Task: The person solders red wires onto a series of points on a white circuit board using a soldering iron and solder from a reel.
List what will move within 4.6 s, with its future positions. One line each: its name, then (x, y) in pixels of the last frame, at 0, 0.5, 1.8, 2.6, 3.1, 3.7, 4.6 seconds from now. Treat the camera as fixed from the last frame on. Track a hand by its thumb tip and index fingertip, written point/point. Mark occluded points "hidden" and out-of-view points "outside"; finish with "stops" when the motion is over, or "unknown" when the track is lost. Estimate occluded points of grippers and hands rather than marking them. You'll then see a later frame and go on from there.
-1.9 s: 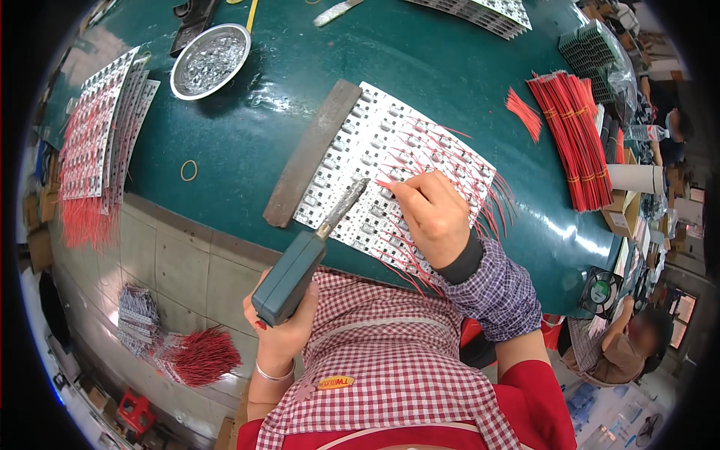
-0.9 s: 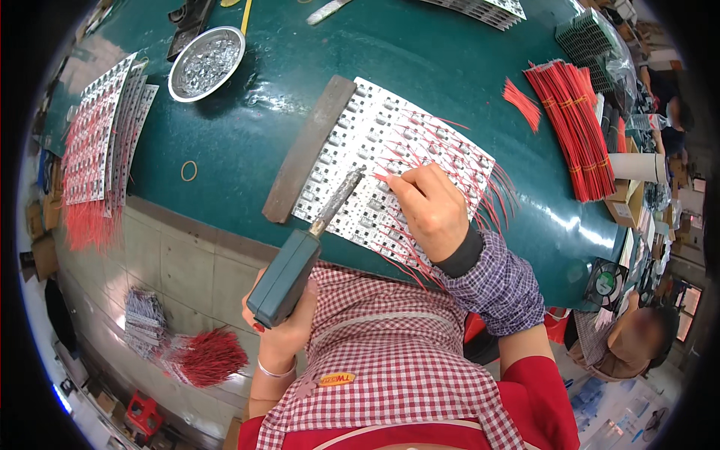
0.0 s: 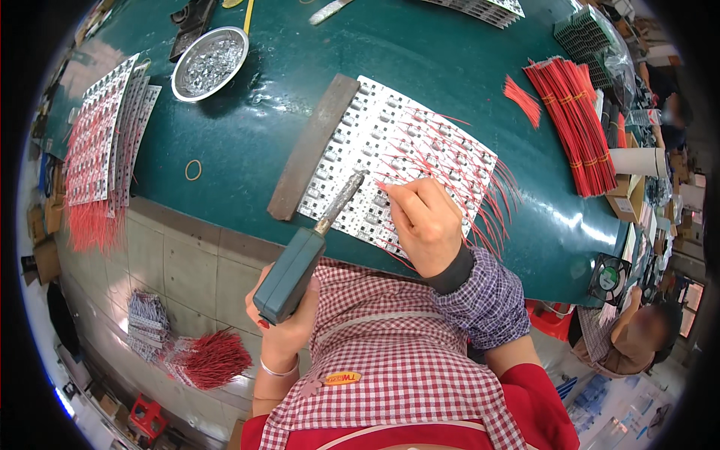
teal soldering gun: (302, 254) (312, 252) (295, 263) (308, 266) (305, 269) (308, 268) (301, 273)
left hand: (312, 281)/(303, 267) (316, 279)/(310, 269) (307, 287)/(296, 272) (313, 292)/(306, 283) stops
right hand: (395, 200)/(394, 190) (397, 199)/(390, 188) (403, 213)/(399, 203) (393, 204)/(386, 193) (394, 205)/(388, 196) (400, 209)/(398, 199) (402, 208)/(398, 198)

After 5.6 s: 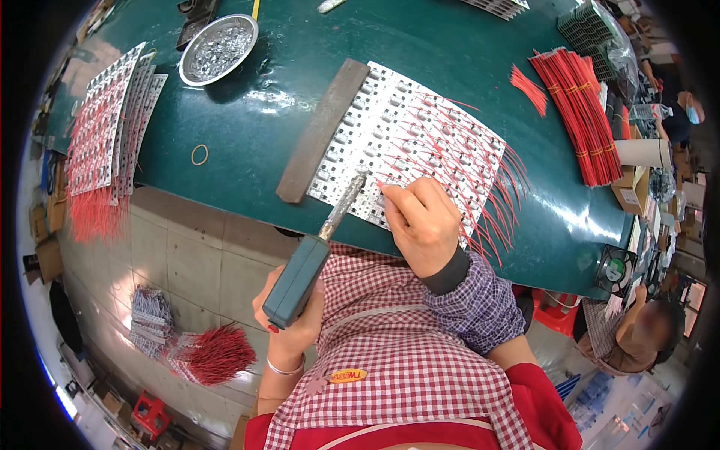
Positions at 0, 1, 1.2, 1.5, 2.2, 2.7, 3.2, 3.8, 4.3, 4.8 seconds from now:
small bunch of red wires: (384, 187) (384, 186) (385, 186) (440, 226) (381, 193) (380, 193) (380, 193) (380, 192) (395, 198) (383, 192)
right hand: (390, 199)/(390, 191) (392, 200)/(391, 190) (394, 200)/(393, 191) (449, 241)/(448, 229) (393, 203)/(389, 194) (394, 202)/(390, 195) (395, 202)/(389, 193) (397, 202)/(392, 193) (411, 207)/(404, 198) (400, 201)/(394, 194)

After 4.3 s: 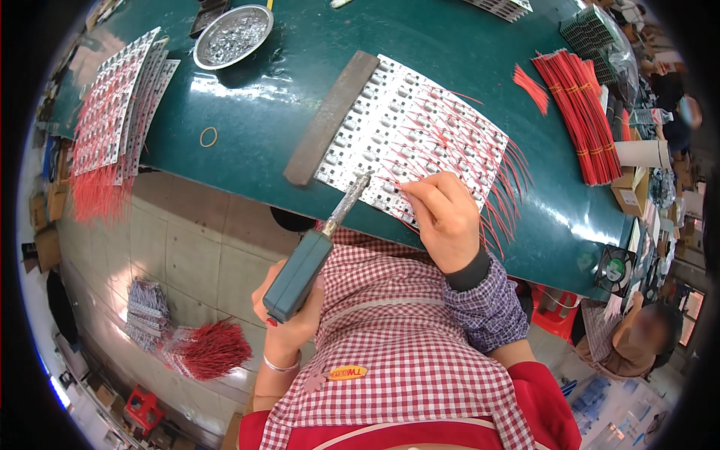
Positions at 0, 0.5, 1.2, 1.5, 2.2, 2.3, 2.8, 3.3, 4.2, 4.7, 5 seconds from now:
teal soldering gun: (309, 254) (314, 253) (303, 259) (302, 259) (300, 259) (303, 258) (310, 258) (313, 256) (296, 266) (300, 269) (307, 269)
small bunch of red wires: (401, 187) (388, 180) (389, 180) (390, 180) (381, 190) (381, 191) (382, 190) (382, 190) (435, 230) (379, 197) (379, 197)
left hand: (315, 281)/(307, 266) (318, 278)/(312, 267) (312, 282)/(306, 270) (316, 283)/(306, 268) (312, 282)/(304, 270) (313, 283)/(305, 271) (315, 284)/(309, 272) (316, 281)/(312, 278) (307, 289)/(299, 276) (309, 294)/(300, 279) (312, 291)/(304, 280)
right hand: (415, 197)/(410, 187) (405, 191)/(400, 182) (404, 191)/(400, 183) (407, 192)/(402, 184) (390, 201)/(386, 193) (390, 200)/(385, 192) (390, 201)/(387, 192) (388, 201)/(389, 193) (443, 240)/(443, 233) (389, 203)/(385, 197) (391, 202)/(388, 196)

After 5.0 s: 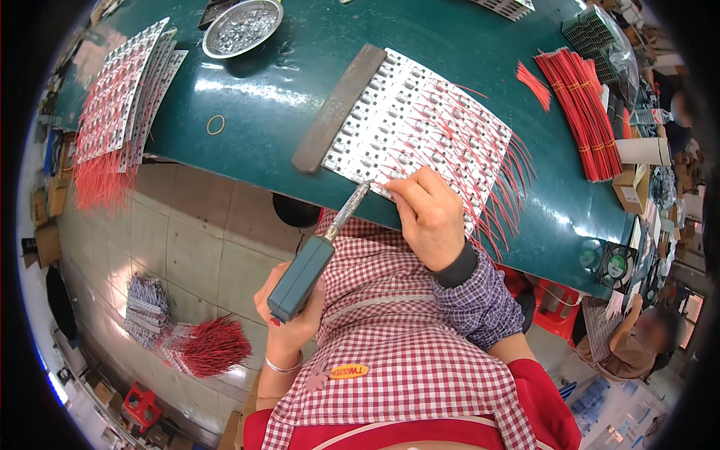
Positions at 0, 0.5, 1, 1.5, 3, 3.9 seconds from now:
teal soldering gun: (312, 259) (310, 264) (314, 260) (303, 266) (289, 280) (235, 198)
left hand: (316, 282)/(309, 270) (314, 285)/(308, 275) (315, 283)/(310, 273) (311, 289)/(305, 277) (304, 291)/(293, 281) (267, 220)/(250, 208)
right hand: (397, 192)/(394, 185) (398, 193)/(396, 188) (397, 192)/(392, 185) (396, 193)/(393, 186) (385, 202)/(386, 200) (439, 213)/(437, 189)

